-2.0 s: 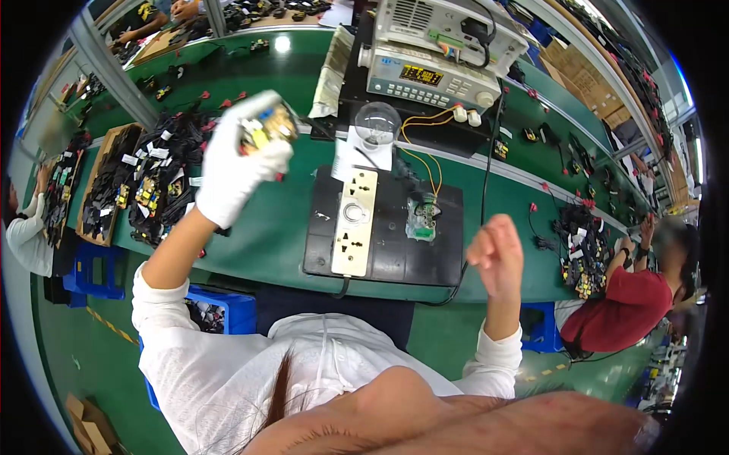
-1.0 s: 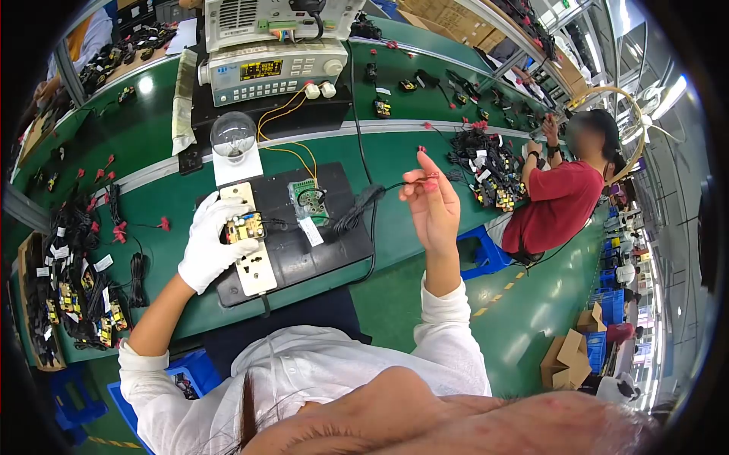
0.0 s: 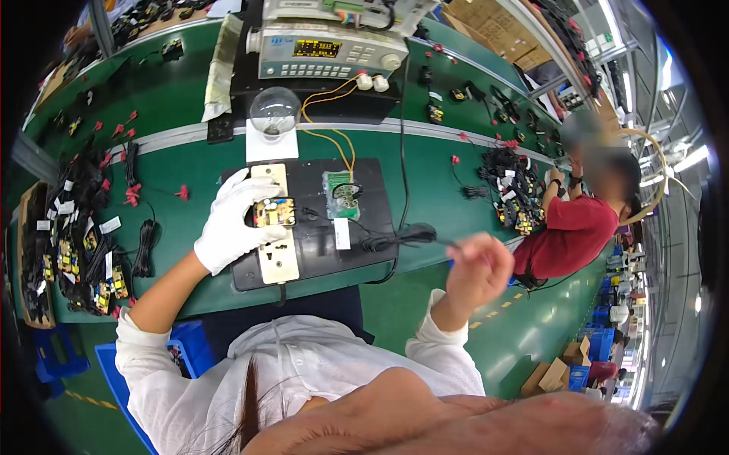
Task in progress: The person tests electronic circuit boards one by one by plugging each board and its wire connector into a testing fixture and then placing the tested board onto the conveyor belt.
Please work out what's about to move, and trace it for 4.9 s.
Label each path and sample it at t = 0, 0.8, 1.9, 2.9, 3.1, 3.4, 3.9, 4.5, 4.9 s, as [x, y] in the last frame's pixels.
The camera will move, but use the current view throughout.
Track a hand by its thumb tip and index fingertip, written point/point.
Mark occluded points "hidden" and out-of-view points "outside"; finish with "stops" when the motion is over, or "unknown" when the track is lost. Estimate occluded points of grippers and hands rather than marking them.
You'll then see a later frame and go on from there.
circuit board with black cable and red connector: [273, 213] [277, 216] [280, 217] [278, 220] [279, 221] [279, 221] [279, 220] [318, 239] [387, 264]
left hand: [280, 234]/[275, 194] [279, 235]/[274, 195] [280, 236]/[274, 195] [277, 234]/[271, 196] [277, 233]/[271, 195] [277, 235]/[272, 196] [277, 234]/[272, 196] [309, 253]/[293, 225] [326, 294]/[328, 284]
right hand: [482, 263]/[489, 231] [341, 207]/[350, 206] [339, 205]/[350, 206] [338, 208]/[348, 205] [338, 207]/[348, 204] [338, 206]/[347, 205] [338, 206]/[347, 205] [298, 294]/[297, 277] [357, 309]/[388, 257]

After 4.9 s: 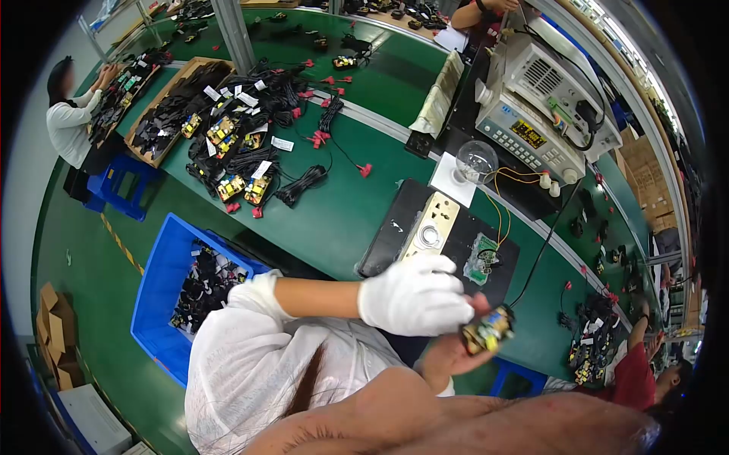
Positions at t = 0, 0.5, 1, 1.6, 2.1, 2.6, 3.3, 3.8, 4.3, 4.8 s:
circuit board with black cable and red connector: [487, 330] [636, 236] [552, 215] [565, 221] [584, 231] stops
circuit board with black cable and red connector: [227, 142] [222, 132] [220, 125] [293, 27] [434, 165] [477, 251] [461, 241] [455, 233] [450, 233] [447, 229]
left hand: [452, 317]/[465, 310] [230, 135]/[215, 129] [227, 128]/[211, 119] [256, 39]/outside [429, 191]/[414, 111] [432, 255]/[449, 222] [418, 252]/[442, 221] [431, 254]/[441, 222] [424, 253]/[439, 221] [424, 253]/[441, 220]
right hand: [457, 345]/[500, 322] [628, 250]/[632, 241] [551, 213]/[559, 211] [571, 238]/[574, 214] [524, 300]/[517, 286] [579, 321]/[576, 297] [573, 309]/[575, 281] [541, 336]/[553, 328] [489, 276]/[498, 273] [479, 264]/[488, 266]

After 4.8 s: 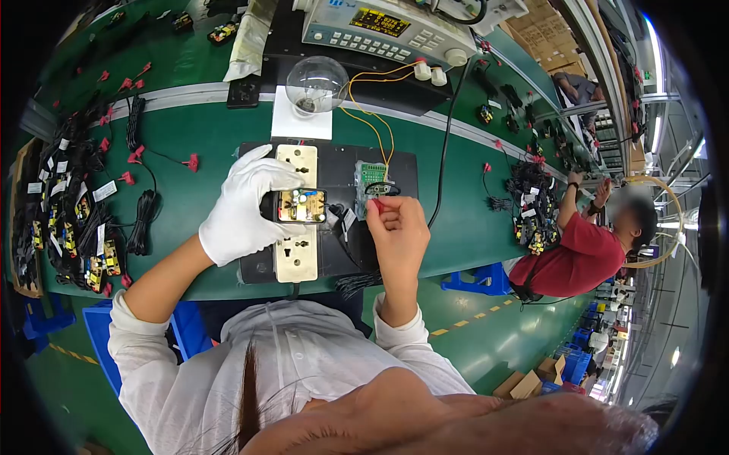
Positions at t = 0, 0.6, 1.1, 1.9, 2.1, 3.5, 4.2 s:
circuit board with black cable and red connector: [302, 206] [302, 206] [301, 206] [305, 226] [353, 278] [455, 94] [495, 123]
circuit board with black cable and red connector: hidden hidden hidden hidden hidden [25, 216] [147, 40]
left hand: [297, 229]/[294, 187] [299, 229]/[296, 186] [299, 229]/[296, 187] [314, 240]/[306, 200] [360, 272]/[339, 240] [22, 210]/[29, 191] [110, 148]/outside
right hand: [371, 204]/[383, 202] [370, 202]/[382, 201] [370, 201]/[382, 202] [407, 234]/[409, 224] [334, 292]/[336, 260] [445, 101]/[451, 95] [338, 302]/[297, 267]

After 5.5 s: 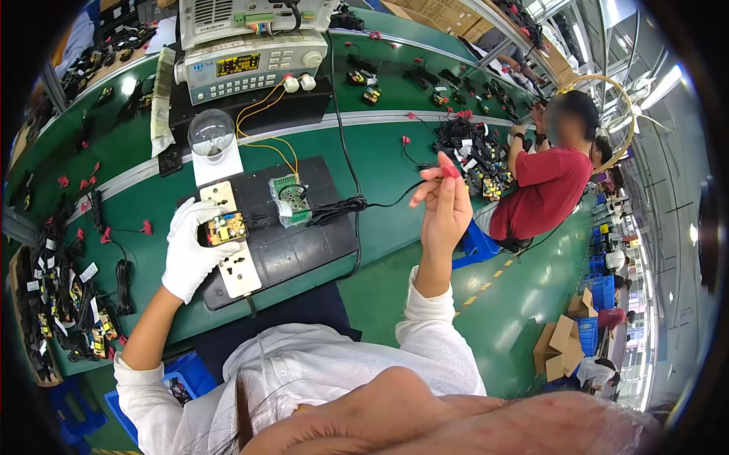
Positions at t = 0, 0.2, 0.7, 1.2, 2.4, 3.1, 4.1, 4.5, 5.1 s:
right hand: [452, 180]/[441, 154] [453, 175]/[447, 147] [449, 180]/[450, 148] [431, 173]/[462, 148] [296, 210]/[294, 197] [298, 211]/[297, 194] [290, 211]/[296, 203] stops

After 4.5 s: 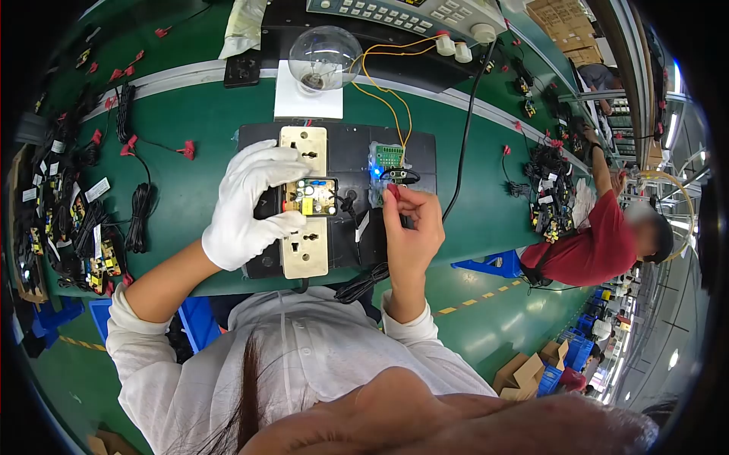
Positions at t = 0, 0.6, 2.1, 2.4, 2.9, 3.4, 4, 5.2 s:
circuit board with black cable and red connector: [310, 198] [310, 211] [641, 120] [525, 74] [536, 113] stops
circuit board with black cable and red connector: hidden hidden hidden hidden outside hidden [275, 182] [315, 206]
left hand: [307, 222]/[298, 175] [304, 223]/[300, 176] outside outside unknown
right hand: [387, 194]/[399, 190] [388, 193]/[400, 191] [601, 97]/[602, 83] [491, 72]/[488, 68] [496, 107]/[498, 97] [395, 363]/[368, 148] [545, 283]/[543, 261] [546, 245]/[552, 223]

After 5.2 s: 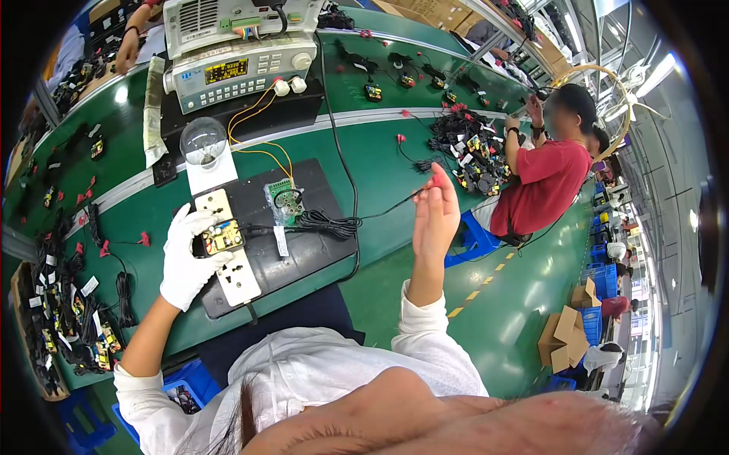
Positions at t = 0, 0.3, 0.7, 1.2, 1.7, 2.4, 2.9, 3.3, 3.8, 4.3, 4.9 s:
right hand: [437, 184]/[435, 164] [433, 188]/[436, 165] [443, 277]/[454, 261] [289, 216]/[291, 206] [285, 215]/[288, 208] [283, 214]/[287, 208] [317, 207]/[319, 196] [289, 218]/[293, 206] [284, 215]/[290, 207] stops

